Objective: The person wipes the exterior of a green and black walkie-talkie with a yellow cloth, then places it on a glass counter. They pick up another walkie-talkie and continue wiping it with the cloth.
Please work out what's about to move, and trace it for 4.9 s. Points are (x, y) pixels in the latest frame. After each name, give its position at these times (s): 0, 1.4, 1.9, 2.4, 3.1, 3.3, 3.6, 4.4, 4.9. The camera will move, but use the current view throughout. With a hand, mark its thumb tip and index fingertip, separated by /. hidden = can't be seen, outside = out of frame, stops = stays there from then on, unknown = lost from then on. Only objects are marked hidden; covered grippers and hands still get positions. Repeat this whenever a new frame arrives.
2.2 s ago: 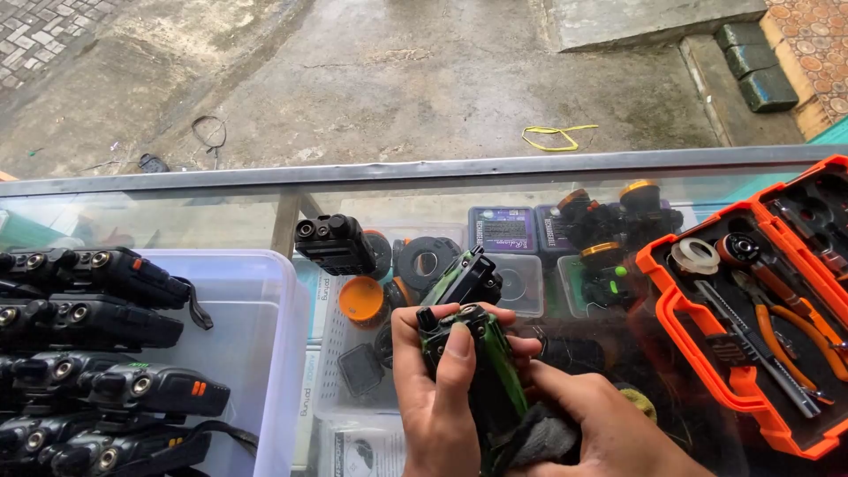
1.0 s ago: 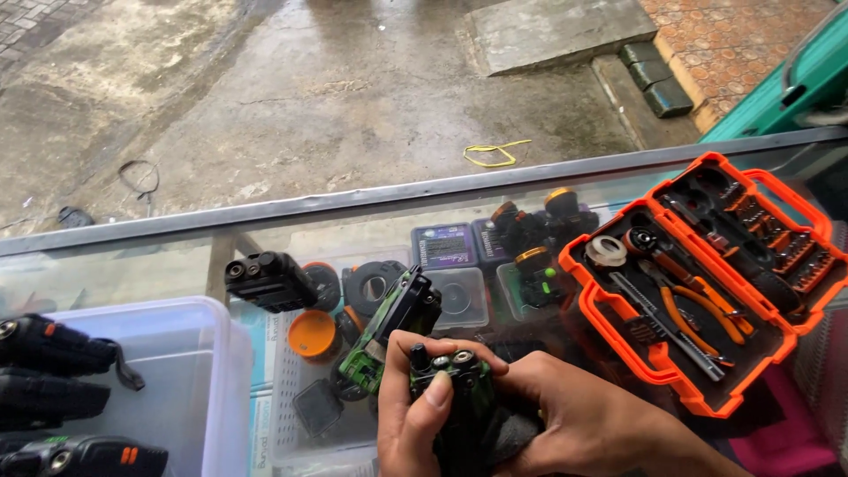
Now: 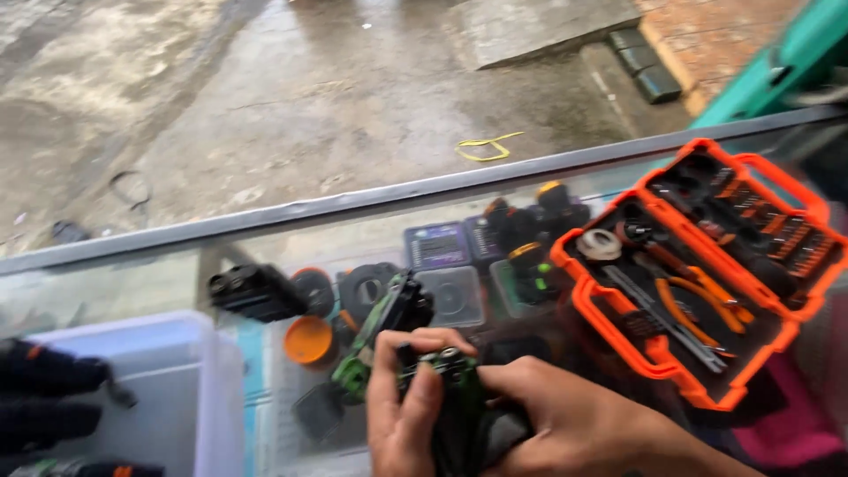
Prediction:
green and black camouflage walkie-talkie: (454, 415) (435, 419) (432, 402) (426, 409) (423, 411) (422, 403) (427, 402) (421, 397) (417, 395)
yellow and gray cloth: (504, 435) (503, 451) (495, 456) (489, 474) outside (496, 476) (506, 467) stops
left hand: (427, 374)/(437, 358) (426, 403)/(418, 342) (363, 349)/(398, 328) (343, 340)/(399, 326) (325, 341)/(414, 332) (318, 342)/(385, 327) (328, 345)/(382, 325) (326, 336)/(383, 320) (309, 342)/(402, 323)
right hand: (473, 464)/(477, 435) outside/(460, 352) outside/(471, 353) outside/(467, 386) outside/(456, 397) outside/(455, 380) outside/(466, 378) outside/(468, 371) (505, 449)/(448, 366)

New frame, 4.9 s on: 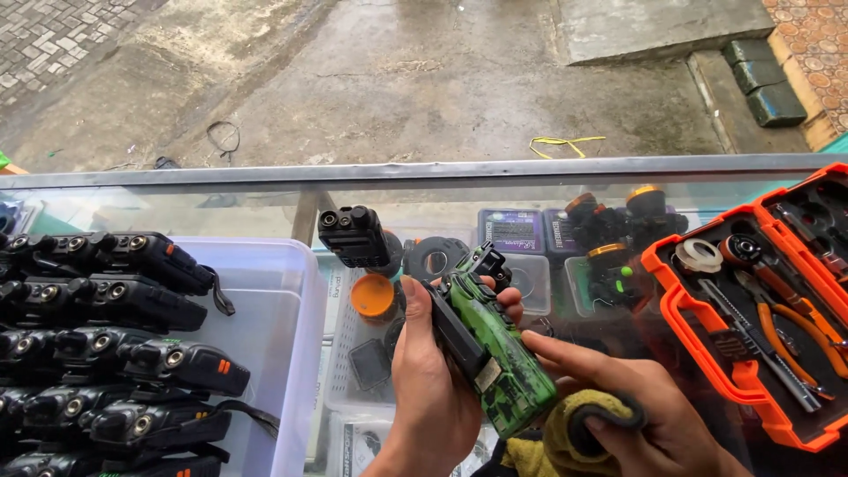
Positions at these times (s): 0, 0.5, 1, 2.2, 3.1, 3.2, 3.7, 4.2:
green and black camouflage walkie-talkie: (493, 354) (497, 354) (490, 355) (527, 383) (567, 366) (562, 368) (534, 378) (514, 373)
yellow and gray cloth: (583, 435) (562, 434) (554, 438) (567, 433) (587, 422) (585, 418) (569, 419) (587, 428)
left hand: (403, 283)/(487, 285) (410, 285)/(484, 287) (409, 288)/(448, 287) (469, 336)/(540, 306) (524, 346)/(555, 294) (533, 348)/(556, 295) (483, 328)/(550, 314) (472, 320)/(520, 307)
right hand: (587, 415)/(531, 333) (535, 434)/(528, 339) (530, 468)/(526, 350) (557, 430)/(538, 323) (576, 417)/(545, 309) (582, 409)/(533, 333) (523, 454)/(527, 352) (578, 424)/(593, 415)

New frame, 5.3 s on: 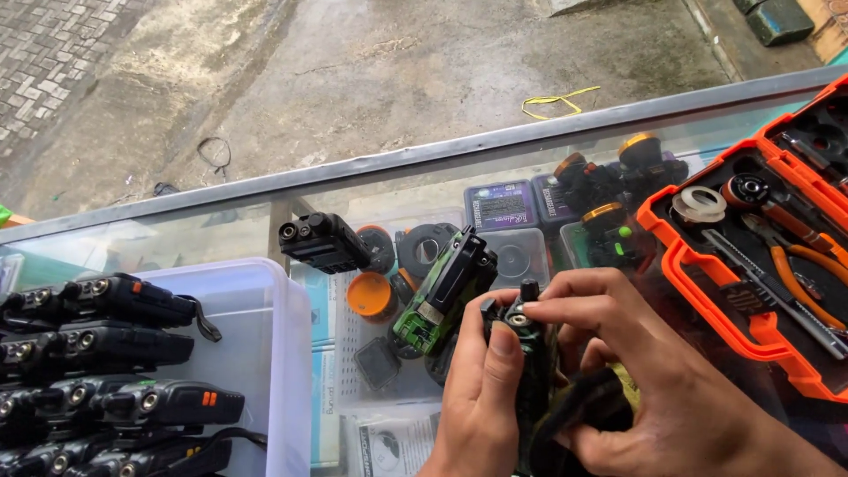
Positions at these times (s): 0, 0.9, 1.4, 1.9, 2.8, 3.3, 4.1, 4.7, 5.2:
green and black camouflage walkie-talkie: (530, 374) (568, 396) (563, 437) (491, 402) (502, 403) (525, 392) (503, 403) (476, 374) (476, 388)
yellow and gray cloth: (590, 411) (599, 414) (635, 430) (575, 432) (577, 420) (575, 426) (594, 424) (567, 444) (595, 424)
left hand: (504, 331)/(523, 302) outside/(567, 332) outside/(572, 352) (417, 308)/(487, 320) (442, 336)/(479, 311) (479, 341)/(502, 320) (437, 312)/(483, 312) (405, 303)/(446, 301) (396, 315)/(430, 301)
right hand: (569, 423)/(530, 320) (593, 416)/(614, 345) (603, 397)/(578, 381) (553, 419)/(515, 330) (546, 397)/(520, 355) (532, 422)/(552, 375) (544, 381)/(542, 384) (555, 442)/(542, 409) (581, 471)/(546, 435)

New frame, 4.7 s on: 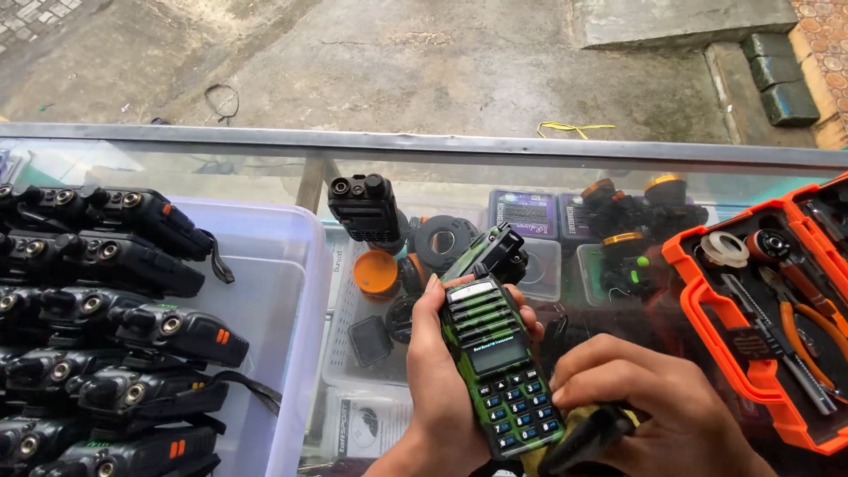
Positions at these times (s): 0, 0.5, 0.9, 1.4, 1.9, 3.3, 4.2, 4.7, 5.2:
green and black camouflage walkie-talkie: (497, 360) (498, 373) (506, 376) (530, 367) (568, 324) (522, 340) (479, 325) (535, 288) (540, 329)
yellow and gray cloth: (586, 437) (606, 426) (623, 393) (587, 449) (611, 457) outside (658, 377) (678, 374) (563, 407)
left hand: (438, 280)/(479, 286) (431, 289)/(466, 283) (445, 300)/(475, 285) (494, 303)/(485, 279) (560, 319)/(511, 244) (498, 249)/(500, 246) (434, 247)/(476, 251) (470, 264)/(455, 205) (492, 287)/(531, 261)
right hand: (576, 433)/(563, 402) (586, 467)/(556, 429) outside/(544, 439) (570, 456)/(559, 376) (603, 367)/(554, 312) (527, 420)/(513, 324) (557, 373)/(518, 336) (575, 364)/(566, 282) (545, 385)/(489, 340)

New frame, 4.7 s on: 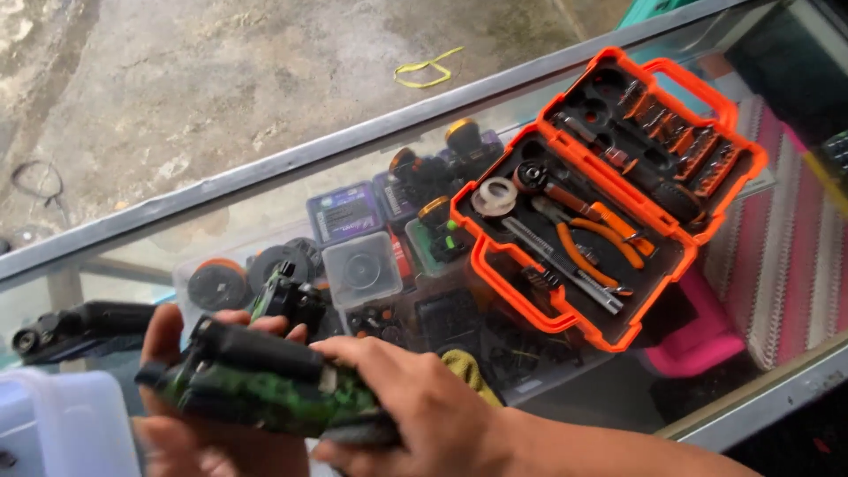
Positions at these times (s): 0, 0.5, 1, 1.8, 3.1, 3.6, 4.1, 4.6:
green and black camouflage walkie-talkie: (265, 387) (275, 437) (309, 432) (324, 441) (341, 404) (343, 405) (339, 403) (352, 428)
yellow and gray cloth: (444, 391) (356, 475) (417, 420) (445, 418) (416, 430) (447, 408) (446, 403) (451, 370)
left hand: (146, 427)/(167, 320) (166, 451)/(279, 337) (219, 359)/(302, 330) (281, 354)/(314, 334) (284, 372)/(320, 332) (292, 377)/(328, 334) (293, 383)/(328, 339) (299, 381)/(339, 344)
right hand: (327, 451)/(316, 347) outside/(299, 415) (390, 414)/(390, 398) (431, 433)/(400, 370) (394, 424)/(379, 335) (429, 399)/(402, 329) (421, 407)/(413, 311) (421, 323)/(426, 332)

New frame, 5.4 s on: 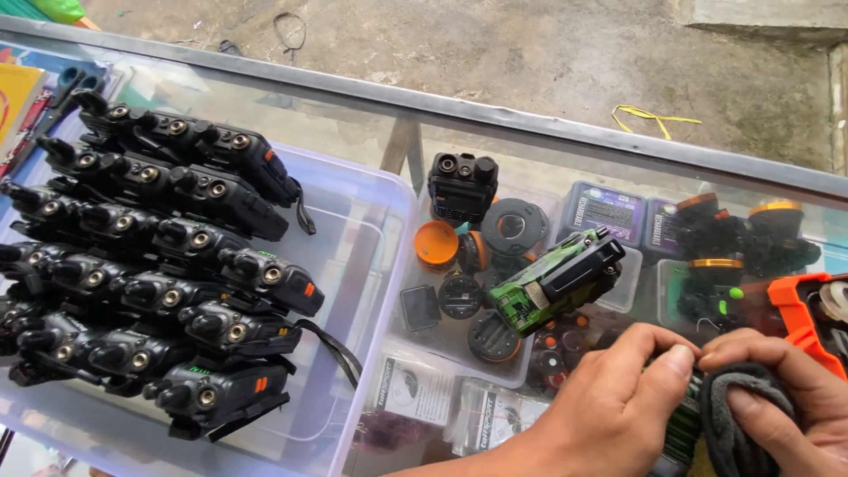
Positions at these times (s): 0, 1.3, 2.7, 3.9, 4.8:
green and black camouflage walkie-talkie: (680, 431) (638, 427) (701, 440) (678, 419) (683, 423)
yellow and gray cloth: (742, 424) (721, 456) hidden (740, 469) outside
left hand: (679, 355)/(691, 362) (613, 300)/(666, 358) (679, 380)/(726, 433) (723, 370)/(755, 420) (690, 343)/(703, 384)
right hand: (735, 395)/(711, 366) (699, 439)/(686, 326) outside (739, 476)/(719, 455) outside/(720, 434)

